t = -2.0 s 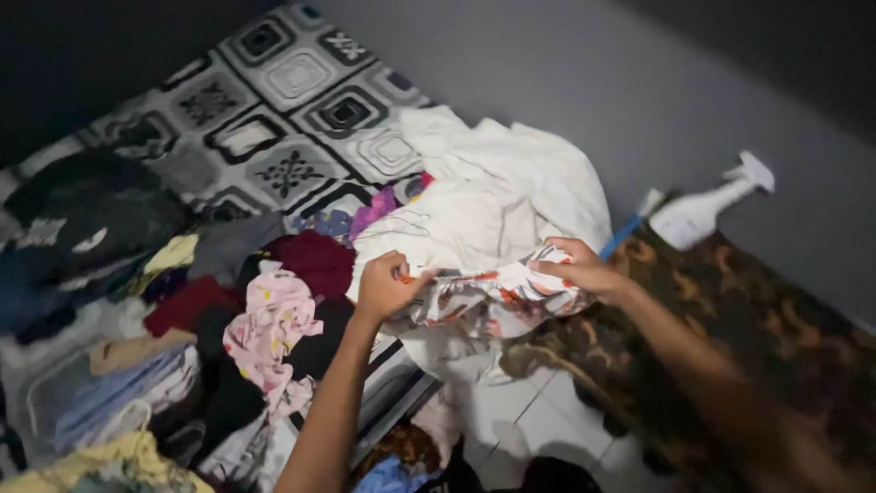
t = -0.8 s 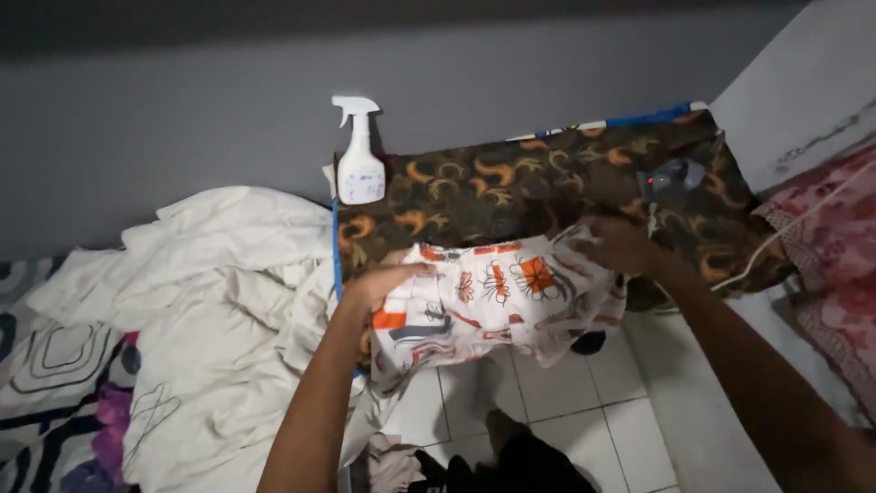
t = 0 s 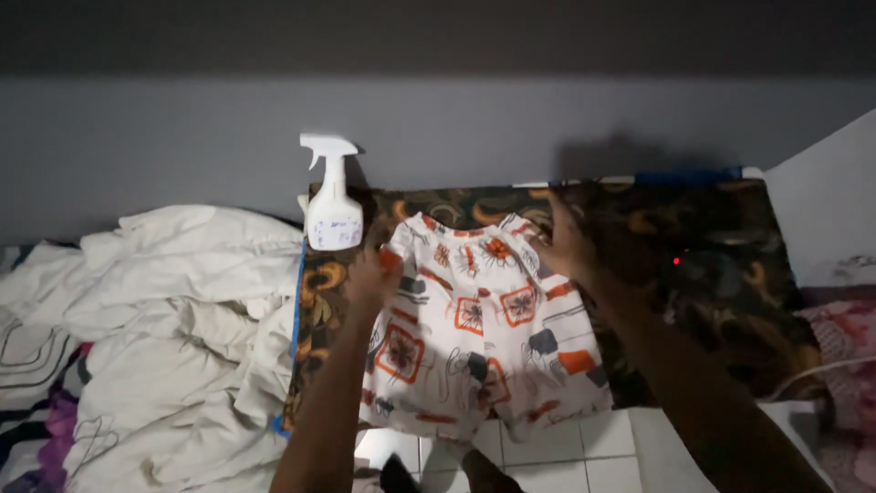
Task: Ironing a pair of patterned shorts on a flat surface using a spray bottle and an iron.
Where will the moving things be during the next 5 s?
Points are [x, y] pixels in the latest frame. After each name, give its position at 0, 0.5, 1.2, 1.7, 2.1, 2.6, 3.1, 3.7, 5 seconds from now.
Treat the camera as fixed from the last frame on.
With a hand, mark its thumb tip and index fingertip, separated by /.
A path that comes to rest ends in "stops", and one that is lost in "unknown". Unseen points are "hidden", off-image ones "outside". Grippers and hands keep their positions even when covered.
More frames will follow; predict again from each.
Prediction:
white and orange patterned shorts: [482, 326] [492, 304] [484, 311] [475, 313] [469, 315] [484, 313] stops
left hand: [403, 265]/[374, 251] [368, 337]/[352, 327] [463, 348]/[461, 335] [599, 376]/[592, 370] [544, 269]/[539, 272] [451, 222]/[439, 203] [460, 226]/[445, 204] [410, 318]/[394, 286] [344, 370]/[312, 339]
right hand: [528, 235]/[542, 189] [437, 318]/[436, 302] [562, 357]/[578, 331] [630, 362]/[645, 365] [601, 282]/[609, 286] [551, 230]/[556, 224] [554, 217]/[563, 189] [536, 320]/[554, 288] [376, 408]/[378, 383]

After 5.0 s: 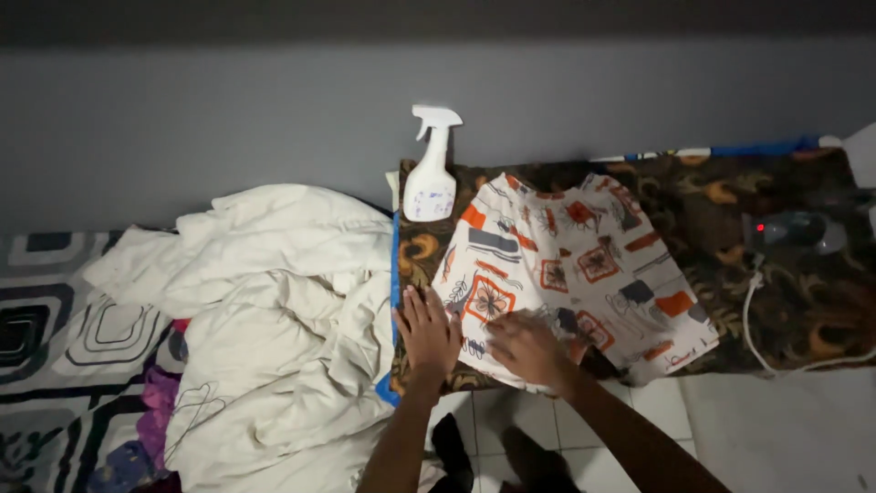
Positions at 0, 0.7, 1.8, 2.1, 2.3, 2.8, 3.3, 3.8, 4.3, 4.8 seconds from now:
white and orange patterned shorts: [564, 278] [553, 295] stops
white spray bottle: [431, 178] [438, 196] [481, 258] [543, 321] [555, 341] [558, 310] [624, 294] [707, 337] [740, 389] [650, 397]
left hand: [454, 317]/[424, 288] [434, 225]/[414, 208] [501, 301]/[483, 274] [472, 351]/[471, 342] [450, 359]/[453, 351] [460, 382]/[453, 374] [555, 369]/[548, 355] [630, 359]/[624, 339] [656, 391]/[655, 373] [546, 411]/[548, 391]
right hand: [489, 349]/[488, 328] [442, 172]/[449, 167] [453, 243]/[460, 244] [526, 341]/[530, 325] [542, 365]/[549, 349] [556, 343]/[563, 317] [643, 317]/[647, 316] [717, 329]/[721, 322] [756, 400]/[766, 398] [638, 425]/[649, 415]

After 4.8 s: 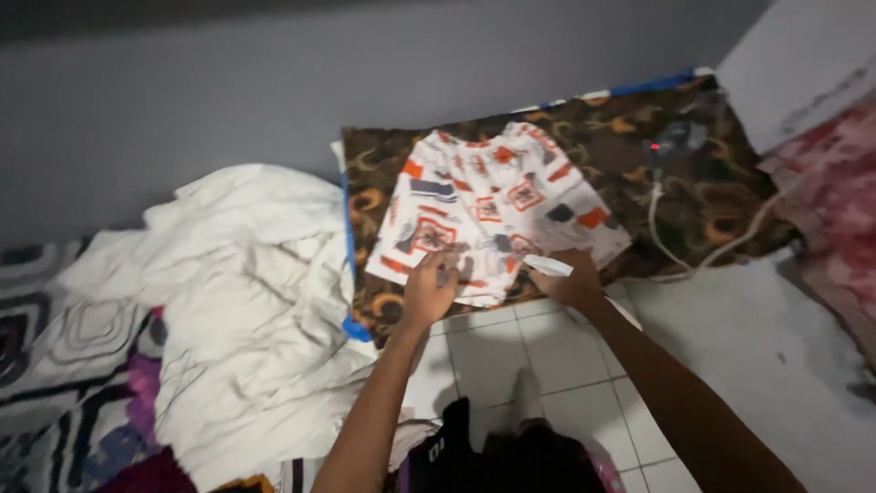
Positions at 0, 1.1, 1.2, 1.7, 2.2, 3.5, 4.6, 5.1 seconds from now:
white spray bottle: [558, 274] [656, 299] [655, 289] [567, 231] [454, 224] [350, 142] stops
corded clothes iron: [676, 142] [676, 142] [676, 142] [676, 142] [676, 142] [676, 142] [676, 142] [652, 139]
left hand: [453, 270]/[453, 255] [561, 258]/[565, 244] [558, 252]/[561, 240] [559, 259]/[540, 247] [471, 253]/[441, 226] [346, 147]/[319, 125] [655, 151]/[656, 151] [667, 117]/[670, 124]
right hand: [532, 276]/[538, 267] [641, 285]/[655, 288] [639, 273]/[647, 263] [563, 217]/[560, 210] [473, 226]/[464, 217] [376, 161]/[381, 131] [659, 165]/[652, 175] [664, 134]/[654, 147]

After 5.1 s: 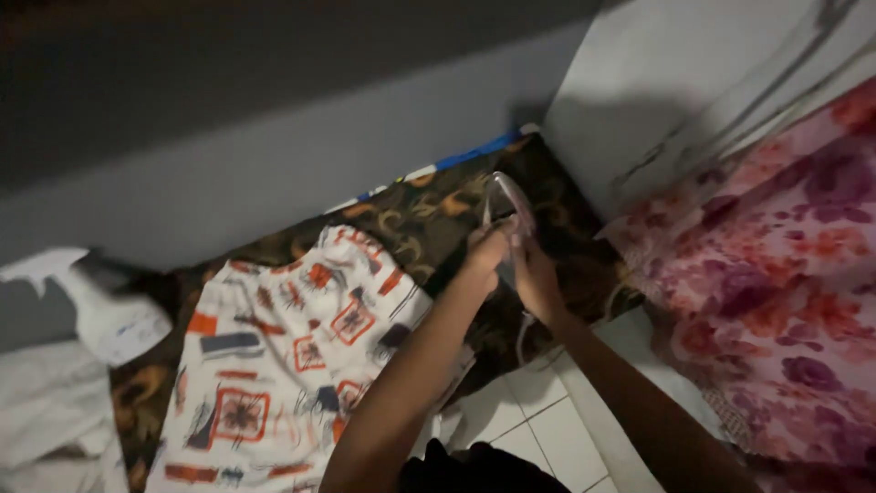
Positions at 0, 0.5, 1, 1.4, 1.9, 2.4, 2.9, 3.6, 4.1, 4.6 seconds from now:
corded clothes iron: [508, 230] [444, 292] [402, 383] [383, 392] [374, 407] [396, 372] [385, 385] [404, 372] [416, 360] [428, 334]
left hand: [513, 219]/[518, 225] [399, 263]/[403, 268] [326, 404]/[303, 371] [312, 407]/[289, 373] [306, 408]/[284, 375] [304, 408]/[282, 377] [305, 406]/[283, 375] [310, 405]/[284, 375] [335, 374]/[305, 350] [334, 366]/[312, 340]
right hand: [513, 244]/[509, 249] [446, 257]/[456, 272] [354, 357]/[387, 358] [341, 364]/[374, 374] [335, 399]/[356, 386] [362, 340]/[395, 349] [349, 379]/[379, 371] [372, 369]/[405, 360] [386, 350]/[410, 333] [396, 314]/[432, 323]

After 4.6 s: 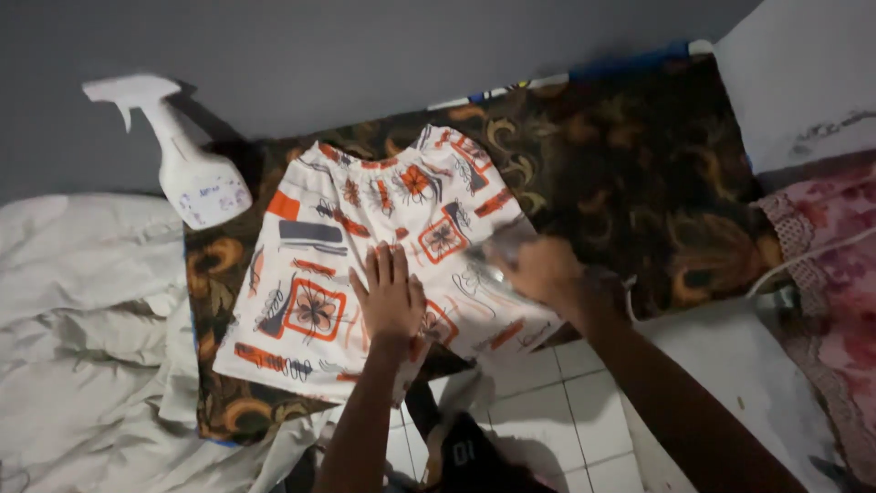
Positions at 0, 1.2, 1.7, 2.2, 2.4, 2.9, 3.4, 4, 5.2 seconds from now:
corded clothes iron: [517, 271] [496, 263] [490, 277] [447, 254] [456, 222] [444, 206] [430, 192] [437, 193] [478, 186]
left hand: [414, 281]/[396, 248] [402, 277]/[388, 240] [388, 266]/[381, 239] [373, 259]/[363, 222] [373, 255]/[362, 220] [355, 215]/[342, 178] [357, 213]/[344, 176] [358, 206]/[344, 175] [384, 190]/[378, 154]
right hand: [495, 243]/[530, 261] [476, 232]/[505, 241] [449, 268]/[469, 261] [416, 240]/[438, 232] [436, 187]/[461, 207] [423, 169]/[454, 200] [407, 148]/[441, 141] [426, 175]/[435, 157] [460, 177]/[474, 167]

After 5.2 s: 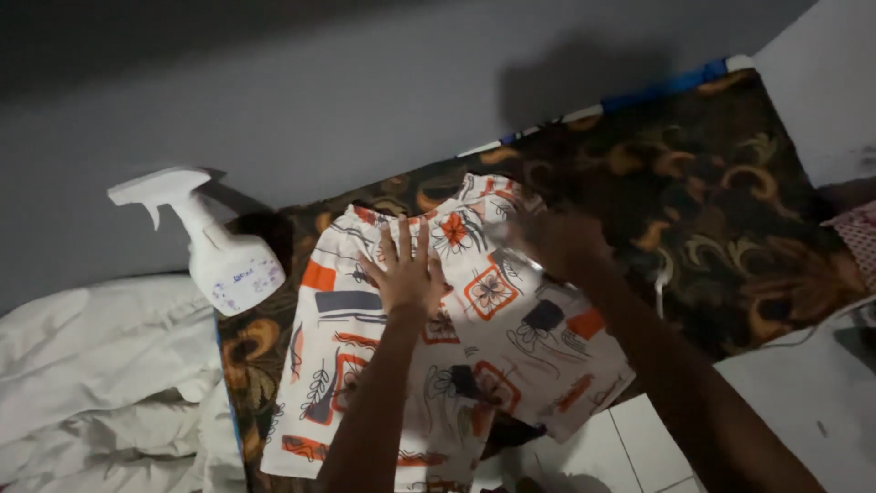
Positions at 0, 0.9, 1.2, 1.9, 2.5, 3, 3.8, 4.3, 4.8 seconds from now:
corded clothes iron: [537, 246] [535, 342] [454, 412] [395, 458] [365, 477] [330, 470] [292, 446] [282, 438] [318, 384]
left hand: [433, 257]/[424, 220] [359, 437]/[323, 410] [325, 469]/[287, 441] outside/[260, 466] outside/[217, 476] [237, 474]/[225, 466] [230, 477]/[222, 468] [238, 474]/[225, 472] [236, 468]/[222, 461]
right hand: [517, 239]/[529, 226] [495, 350]/[541, 330] [396, 382]/[443, 372] [355, 476]/[384, 427] [312, 461]/[362, 435] [279, 450]/[313, 416] [248, 457]/[272, 408] [232, 431]/[266, 393] [272, 354]/[321, 345]

